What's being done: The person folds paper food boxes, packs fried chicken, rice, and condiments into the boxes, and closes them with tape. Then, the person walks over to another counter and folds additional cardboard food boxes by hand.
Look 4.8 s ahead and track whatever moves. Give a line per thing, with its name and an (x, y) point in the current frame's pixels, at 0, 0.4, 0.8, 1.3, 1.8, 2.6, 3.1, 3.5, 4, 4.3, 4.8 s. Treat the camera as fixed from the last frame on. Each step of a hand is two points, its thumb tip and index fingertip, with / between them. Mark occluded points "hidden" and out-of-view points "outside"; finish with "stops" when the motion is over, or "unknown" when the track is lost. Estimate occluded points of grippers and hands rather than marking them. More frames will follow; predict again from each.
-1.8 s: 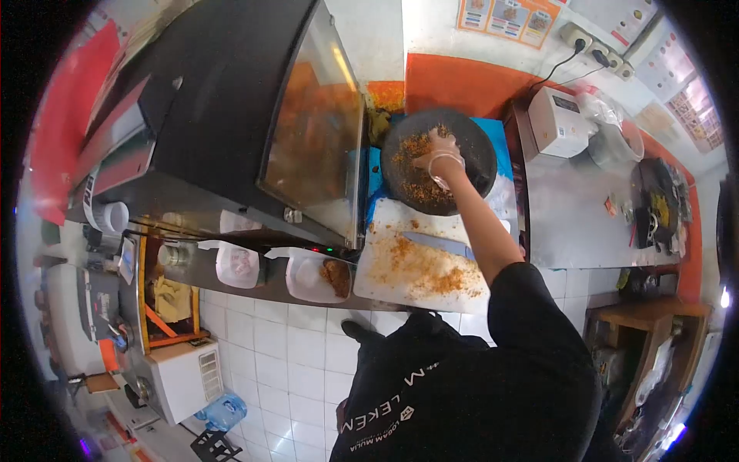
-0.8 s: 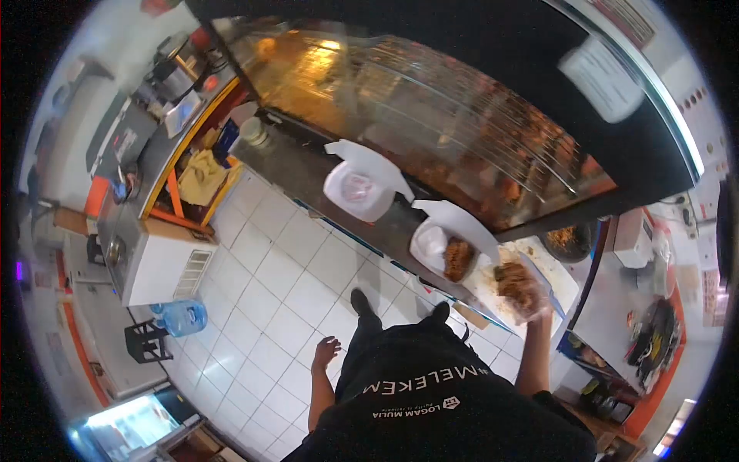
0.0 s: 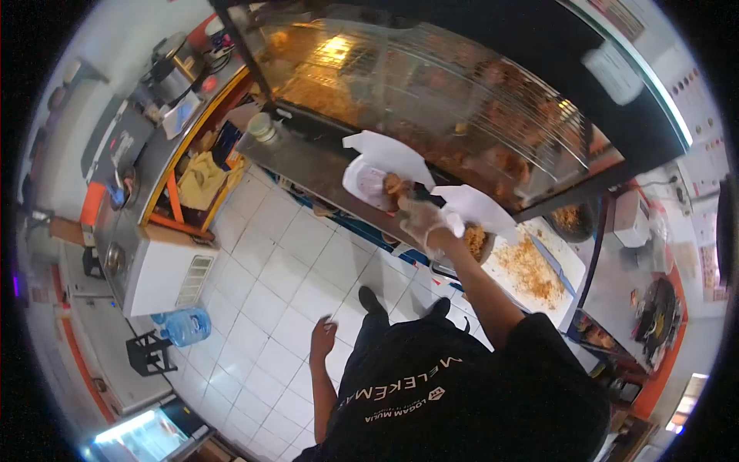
red and white paper food box: (468, 231) (468, 231) (468, 231) (468, 231) (468, 231) (465, 235) (508, 274) (608, 333) (631, 313) (640, 289) (630, 278)
red and white paper food box: (379, 179) (379, 179) (379, 179) (379, 179) (381, 183) (399, 204) (426, 229) (583, 297) (623, 276) (631, 261) (618, 260)
fried chicken piece: (396, 187) (639, 266) stops
white paper receipt: (612, 73) (612, 73) (612, 73) (612, 73) (612, 73) (628, 126) (661, 347) (643, 376) (658, 348) (625, 318) (632, 302)
left hand: (335, 325)/(329, 315) (551, 295)/(565, 255) (584, 251)/(595, 235) (514, 240)/(517, 227) (434, 209)/(415, 188) (442, 211)/(439, 211) (485, 248)/(482, 243) (607, 313)/(600, 317) (635, 291)/(632, 292) (641, 273)/(638, 274) (631, 265)/(628, 262)
right hand: (401, 221)/(400, 209) (554, 249)/(556, 242) (576, 283)/(586, 268) (555, 240)/(551, 238) (539, 219)/(545, 212) (623, 159)/(619, 157) (660, 352)/(657, 345) (640, 381)/(634, 381) (655, 348)/(654, 347) (621, 323)/(624, 317) (625, 312)/(629, 299)

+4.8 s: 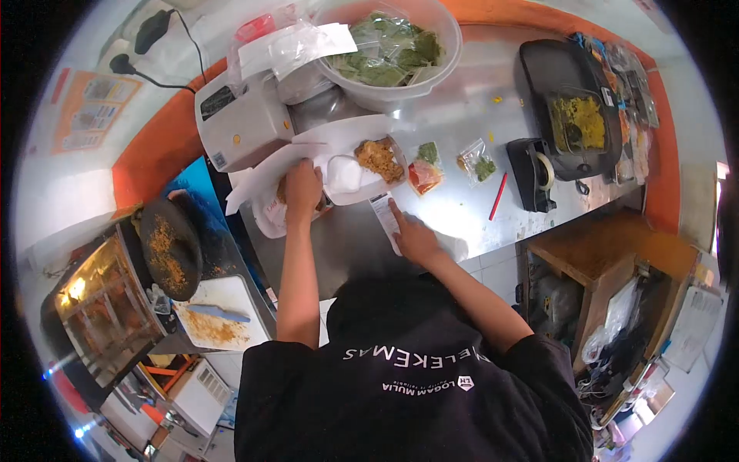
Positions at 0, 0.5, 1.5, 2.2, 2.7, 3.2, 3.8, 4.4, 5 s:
red and white paper food box: (281, 199) (296, 187) stops
white paper receipt: (387, 219) (394, 201) (366, 223) (391, 232) (427, 224) (411, 218) stops
orange sauce and garnish packets: (425, 170) (430, 173) (441, 170) (385, 163) stops
small clear condiment packet: (476, 162) (476, 162) (476, 162) (476, 162) (476, 162) (476, 162) (477, 166) (415, 180) (445, 195)
left hand: (319, 166)/(312, 168) (382, 220)/(369, 219) (372, 230)/(363, 223) (391, 233)/(385, 205) (411, 226)/(417, 213) (402, 210)/(405, 195) (412, 243)/(399, 208) (408, 247)/(398, 220) (406, 248)/(400, 237)
right hand: (396, 236)/(396, 200) (428, 191)/(434, 169) (441, 183)/(437, 175) (400, 240)/(407, 223) (430, 240)/(435, 208) (415, 223)/(416, 194) (473, 189)/(483, 174) (426, 193)/(429, 186) (443, 198)/(448, 189)

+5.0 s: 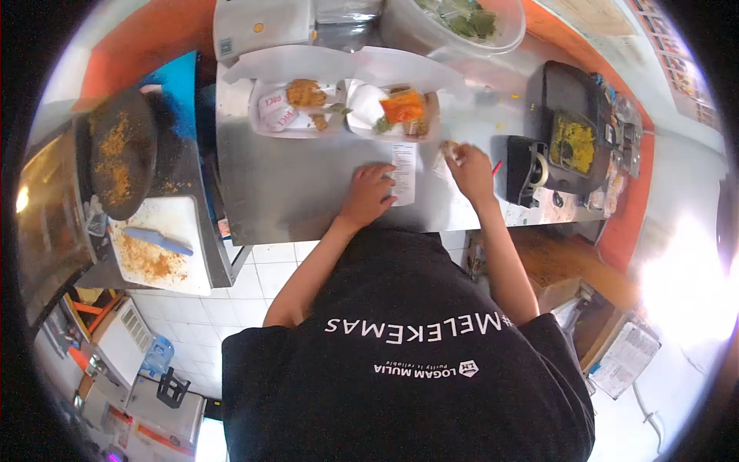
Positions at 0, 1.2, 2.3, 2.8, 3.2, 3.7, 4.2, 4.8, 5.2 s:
white paper receipt: (403, 173) (405, 156) stops
small clear condiment packet: (446, 159) (327, 96) hidden hidden hidden hidden hidden hidden hidden
black mesh food cover: (570, 127) (570, 127) (621, 140) (602, 71) stops
metal serving spoon: hidden hidden (614, 177) (574, 153) (593, 157) (585, 156) (570, 154) (581, 174) (599, 172)
scoop of yellow scrambled egg: hidden hidden hidden hidden hidden hidden hidden (557, 159) (581, 157)
left hand: (394, 200)/(392, 188) (281, 121)/(280, 106) (520, 209)/(521, 192) (595, 194)/(599, 165) (600, 158)/(609, 131) (570, 183)/(558, 148) (554, 182)/(546, 148) (566, 186)/(551, 151) (569, 202)/(567, 183)
right hand: (448, 160)/(454, 153) (331, 124)/(330, 110) (616, 196)/(615, 188) (572, 160)/(571, 161) (585, 166)/(585, 162) (582, 162)/(579, 163) (558, 166)/(558, 162) (578, 176)/(574, 173) (597, 177)/(592, 172)

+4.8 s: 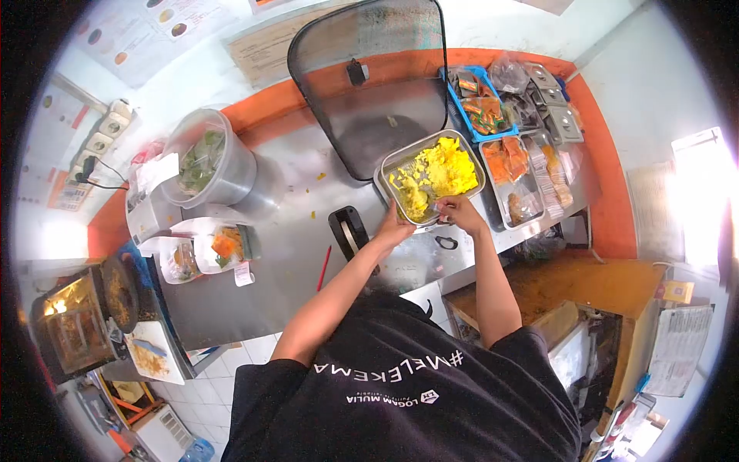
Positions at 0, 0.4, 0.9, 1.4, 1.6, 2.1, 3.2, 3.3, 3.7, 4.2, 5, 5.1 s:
black mesh food cover: (369, 83) (369, 83) (369, 83) (369, 83) (369, 83) (372, 77) (453, 119) (458, 145) (422, 165) (404, 145) stops
metal tray of scrambled egg: (431, 177) (430, 178) (430, 178) (430, 178) (430, 178) (430, 178) (436, 163) (428, 159) (414, 153) stops
metal serving spoon: (423, 206) (431, 190) (192, 257) (158, 271) (173, 255) (418, 207) (409, 176) (408, 173) (408, 173) hidden hidden hidden
scoop of yellow scrambled egg: (415, 201) (430, 183) (216, 239) (191, 268) stops
red pen: (324, 268) (324, 268) (324, 268) (324, 268) (324, 268) (324, 268) (324, 268) (324, 268) (324, 268) (324, 268) (274, 281) (273, 286)
left hand: (417, 229)/(391, 201) (385, 256)/(389, 232) (237, 316)/(239, 305) (189, 356)/(190, 348) (167, 320)/(163, 309) (276, 46)/(250, 10) (434, 167)/(466, 172) (441, 210)/(465, 207) (408, 265)/(422, 253) (244, 287)/(226, 284) (248, 296)/(246, 282) (250, 299)/(245, 282)
right hand: (438, 207)/(434, 206) (451, 193)/(447, 190) (221, 248)/(220, 245) (184, 267)/(181, 263) (205, 254)/(205, 250) (425, 218)/(431, 212) (450, 191)/(467, 183) (446, 188)/(460, 175) (474, 229)/(470, 225) (324, 265)/(317, 257) (261, 283)/(269, 275) (257, 287)/(261, 283)

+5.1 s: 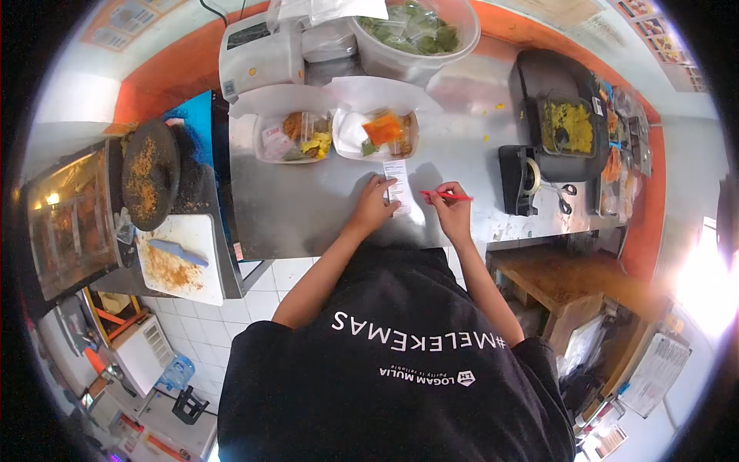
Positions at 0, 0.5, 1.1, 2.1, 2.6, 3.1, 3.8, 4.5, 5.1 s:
red and white paper food box: (375, 132) (375, 132) (375, 132) (375, 132) (375, 132) (375, 132) (411, 128) (411, 141) (409, 151)
white paper receipt: (397, 185) (394, 184) (393, 183) (393, 188) (395, 189) (413, 187) stops
red pen: (447, 195) (407, 186) (409, 194) (410, 209) (415, 221) (389, 196) stops
left hand: (399, 204)/(395, 181) (398, 208)/(382, 170) (396, 217)/(384, 171) (393, 220)/(384, 171) (393, 223)/(384, 171) (367, 196)/(353, 160) (384, 147)/(385, 108) (396, 151)/(386, 117) (386, 186)/(379, 133)
right hand: (432, 192)/(439, 188) (403, 184)/(402, 179) (405, 190)/(403, 186) (408, 205)/(406, 201) (411, 216)/(409, 212) (408, 213)/(404, 190) (466, 143)/(444, 121) (442, 151)/(448, 132) (437, 185)/(446, 145)

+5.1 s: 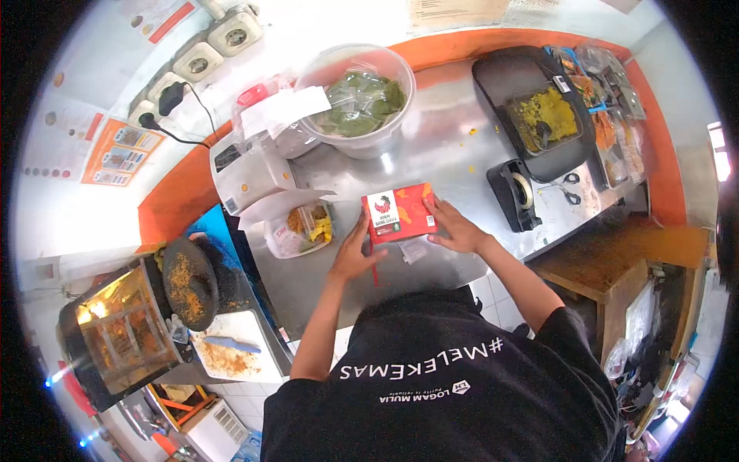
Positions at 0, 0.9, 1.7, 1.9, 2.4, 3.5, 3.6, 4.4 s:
red and white paper food box: (400, 214) (404, 207) (408, 205) (408, 204) (407, 200) (389, 205) stops
red and white paper food box: (298, 229) (298, 229) (298, 229) (298, 229) (298, 229) (302, 229) (306, 229) (316, 232)
strip of clear tape: hidden hidden (529, 242) (519, 248) (413, 228) hidden hidden hidden
left hand: (387, 254)/(365, 210) (400, 233)/(400, 202) (403, 232)/(407, 202) (405, 231)/(406, 201) (410, 228)/(405, 202) (291, 262)/(275, 246) (295, 260)/(280, 247) (307, 258)/(281, 234)
right hand: (430, 238)/(427, 199) (433, 229)/(429, 212) (537, 235)/(538, 234) (529, 239)/(532, 242) (410, 219)/(415, 227) (326, 247)/(303, 221) (333, 252)/(309, 227) (325, 249)/(316, 219)

